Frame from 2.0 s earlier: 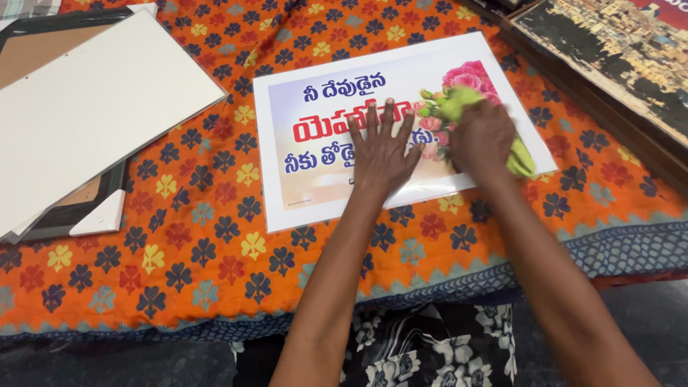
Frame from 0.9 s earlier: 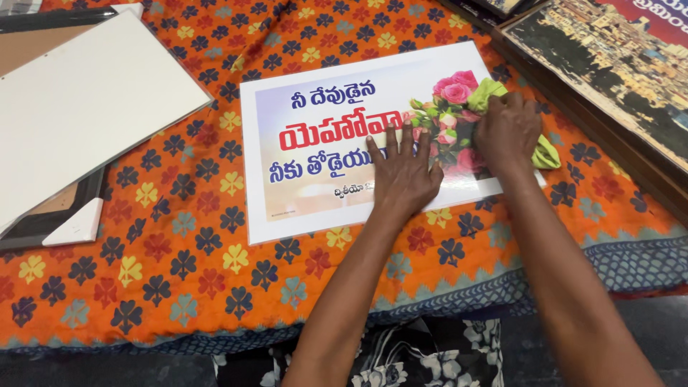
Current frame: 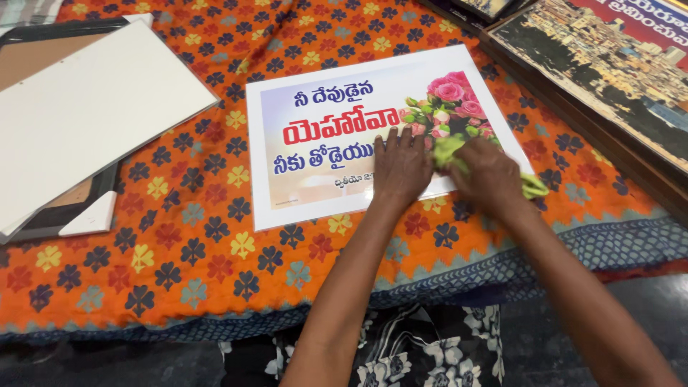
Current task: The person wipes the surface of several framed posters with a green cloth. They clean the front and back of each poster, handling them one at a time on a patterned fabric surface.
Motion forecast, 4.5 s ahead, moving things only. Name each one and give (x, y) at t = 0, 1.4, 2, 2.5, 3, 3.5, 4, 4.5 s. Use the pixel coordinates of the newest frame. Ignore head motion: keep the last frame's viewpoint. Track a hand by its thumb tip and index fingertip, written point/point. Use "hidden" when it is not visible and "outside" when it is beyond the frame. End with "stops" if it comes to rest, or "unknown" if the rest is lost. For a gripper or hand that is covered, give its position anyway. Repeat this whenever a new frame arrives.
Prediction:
green cloth: (457, 155) (325, 106) (278, 101) (375, 191) (403, 242) (399, 235) stops
laminated poster with pink roses: (385, 133) (379, 131) (377, 131) (384, 131) (386, 139) (385, 141) (389, 136) (394, 121)
left hand: (430, 155)/(420, 132) (342, 149)/(327, 126) (343, 147)/(326, 127) (345, 146)/(345, 144) (383, 219)/(376, 172) (382, 220)/(374, 194) (385, 212)/(380, 178) (340, 166)/(355, 127)
right hand: (456, 166)/(465, 157) (350, 126)/(339, 110) (299, 112)/(289, 105) (382, 205)/(384, 198) (413, 202)/(418, 199) (400, 219)/(393, 190) (418, 195)/(395, 174) (394, 218)/(391, 198)

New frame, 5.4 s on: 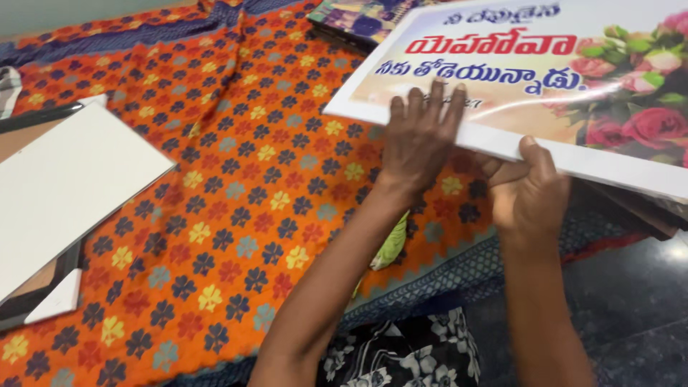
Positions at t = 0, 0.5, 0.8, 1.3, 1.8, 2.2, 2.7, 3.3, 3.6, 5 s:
laminated poster with pink roses: (537, 77) (575, 86) (582, 86) (583, 79) (472, 74) stops
laminated poster with church and dove: (59, 193) (59, 193) (59, 193) (59, 193) (59, 193) (59, 193) (59, 193) (59, 193) (20, 200) (259, 91)
left hand: (445, 129)/(457, 88) (511, 111)/(523, 81) (512, 113)/(523, 85) (513, 114)/(523, 87) (508, 117)/(512, 93) (446, 131)/(449, 102) (302, 149)/(294, 131) (121, 215)/(101, 189) (118, 223)/(90, 199) (259, 111)/(263, 102)
right hand: (527, 138)/(526, 112) (570, 118)/(570, 101) (571, 119)/(558, 107) (560, 129)/(550, 120) (548, 126)/(543, 115) (463, 127)/(455, 115) (308, 148)/(296, 138) (155, 189)/(155, 191) (145, 195)/(141, 200) (168, 99)/(155, 79)

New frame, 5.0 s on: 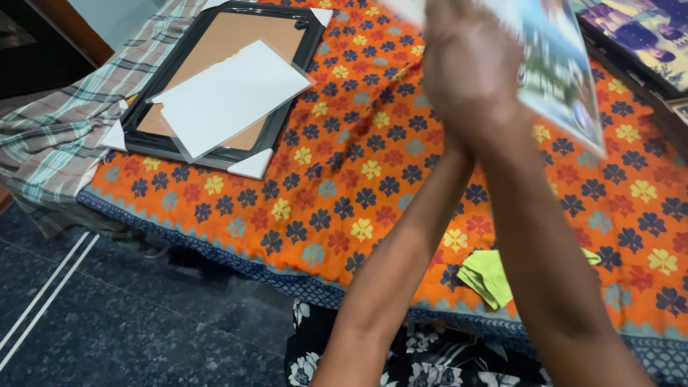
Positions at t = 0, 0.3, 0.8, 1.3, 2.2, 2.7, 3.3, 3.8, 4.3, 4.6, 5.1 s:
green cloth: (492, 275) (492, 275) (492, 275) (500, 263) (484, 162) (487, 131) (448, 132) (439, 110) (417, 105) (408, 93) (394, 74)
laminated poster with church and dove: (532, 54) (479, 134) (490, 141) (491, 141) (489, 148) (486, 138) (483, 133) (481, 133) (474, 129) stops
left hand: (492, 75)/(497, 68) (459, 158)/(474, 160) (467, 185)/(483, 207) (472, 159)/(462, 138) (436, 150)/(431, 134) (440, 149)/(430, 126) (441, 150)/(429, 127) (422, 147)/(426, 134) (411, 138)/(401, 113) (412, 142)/(402, 117) (415, 144)/(403, 123)
right hand: (441, 34)/(440, 12) (401, 168)/(401, 152) (441, 172)/(437, 156) (491, 281)/(478, 235) (477, 164)/(492, 124) (478, 150)/(480, 133) (449, 146)/(450, 126) (436, 139)/(443, 115) (425, 139)/(421, 119) (420, 123)/(417, 108) (401, 104)/(395, 91)

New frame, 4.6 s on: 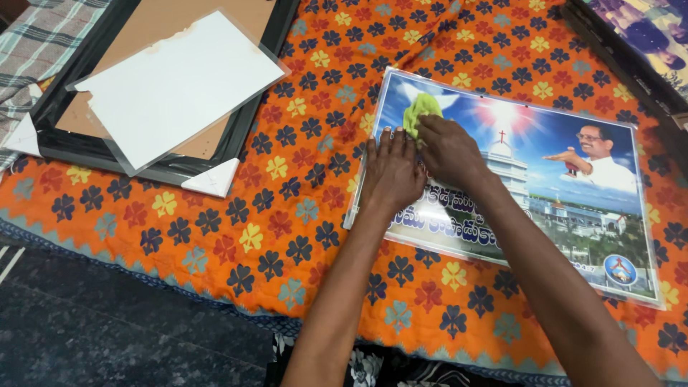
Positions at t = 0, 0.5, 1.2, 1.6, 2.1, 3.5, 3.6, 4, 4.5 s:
green cloth: (421, 114) (405, 86) (409, 89) (444, 93) (492, 102) (597, 128) (584, 125) (612, 128) (620, 131)
laminated poster with church and dove: (507, 181) (508, 189) (527, 188) (521, 196) (525, 200) (513, 201) (513, 197) (508, 196) (506, 200)
left hand: (418, 167)/(407, 134) (421, 171)/(408, 142) (448, 177)/(423, 144) (419, 131)/(419, 115) (436, 135)/(417, 107) (529, 160)/(500, 143) (529, 154)/(501, 134) (529, 153)/(531, 134) (565, 165)/(572, 133)
right hand: (429, 145)/(425, 125) (406, 116)/(399, 98) (408, 115)/(403, 99) (435, 119)/(436, 103) (468, 125)/(481, 114) (572, 141)/(575, 136) (568, 151)/(575, 144) (587, 149)/(601, 137) (608, 154)/(618, 145)

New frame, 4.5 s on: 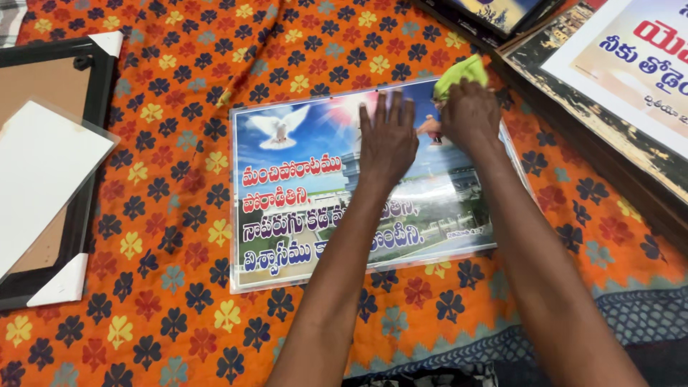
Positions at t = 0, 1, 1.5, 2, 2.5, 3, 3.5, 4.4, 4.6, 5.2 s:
green cloth: (460, 77) (479, 128) (478, 89) (482, 115) (493, 149) (490, 144) (458, 153) (437, 155) (444, 159) (453, 142)
laminated poster with church and dove: (376, 181) (375, 172) (379, 169) (374, 166) (378, 165) (377, 165) (376, 167) (377, 168) (379, 171) (385, 166)
left hand: (413, 131)/(407, 99) (453, 155)/(431, 137) (465, 163)/(432, 120) (455, 164)/(447, 148) (464, 179)/(446, 164) (463, 189)/(444, 147) (445, 177)/(429, 141) (422, 164)/(420, 141) (411, 171)/(405, 152) (389, 176)/(383, 154)
right hand: (454, 104)/(459, 92) (467, 155)/(469, 137) (473, 118)/(472, 107) (476, 143)/(476, 130) (489, 184)/(488, 160) (490, 176)/(487, 154) (461, 186)/(460, 166) (431, 200)/(427, 173) (445, 191)/(445, 168) (432, 170)/(437, 153)

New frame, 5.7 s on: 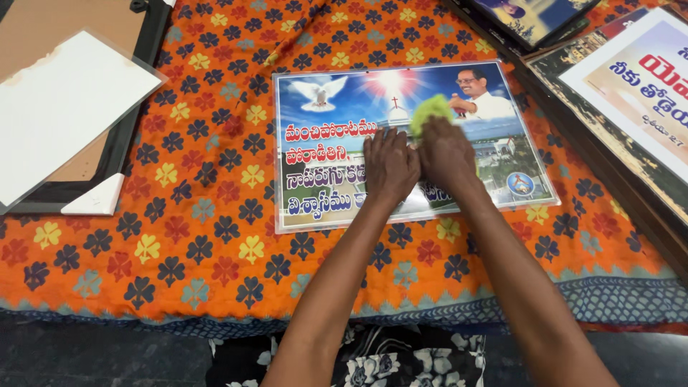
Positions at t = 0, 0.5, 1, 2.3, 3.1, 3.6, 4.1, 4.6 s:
green cloth: (431, 113) (421, 112) (413, 92) (329, 87) (277, 76) (280, 81) (327, 77) hidden
laminated poster with church and dove: (406, 144) (402, 143) (407, 139) (399, 136) (386, 131) (389, 134) (393, 129) (405, 134)
left hand: (412, 147)/(402, 133) (386, 148)/(365, 120) (384, 147)/(369, 123) (335, 120)/(308, 101) (329, 108)/(287, 90) (320, 108)/(286, 93) (316, 107)/(291, 96) (314, 111)/(280, 92)
right hand: (424, 140)/(426, 120) (422, 136)/(421, 120) (404, 116)/(409, 104) (331, 123)/(329, 101) (281, 104)/(274, 85) (282, 106)/(276, 90) (322, 110)/(325, 97) (312, 150)/(305, 128)

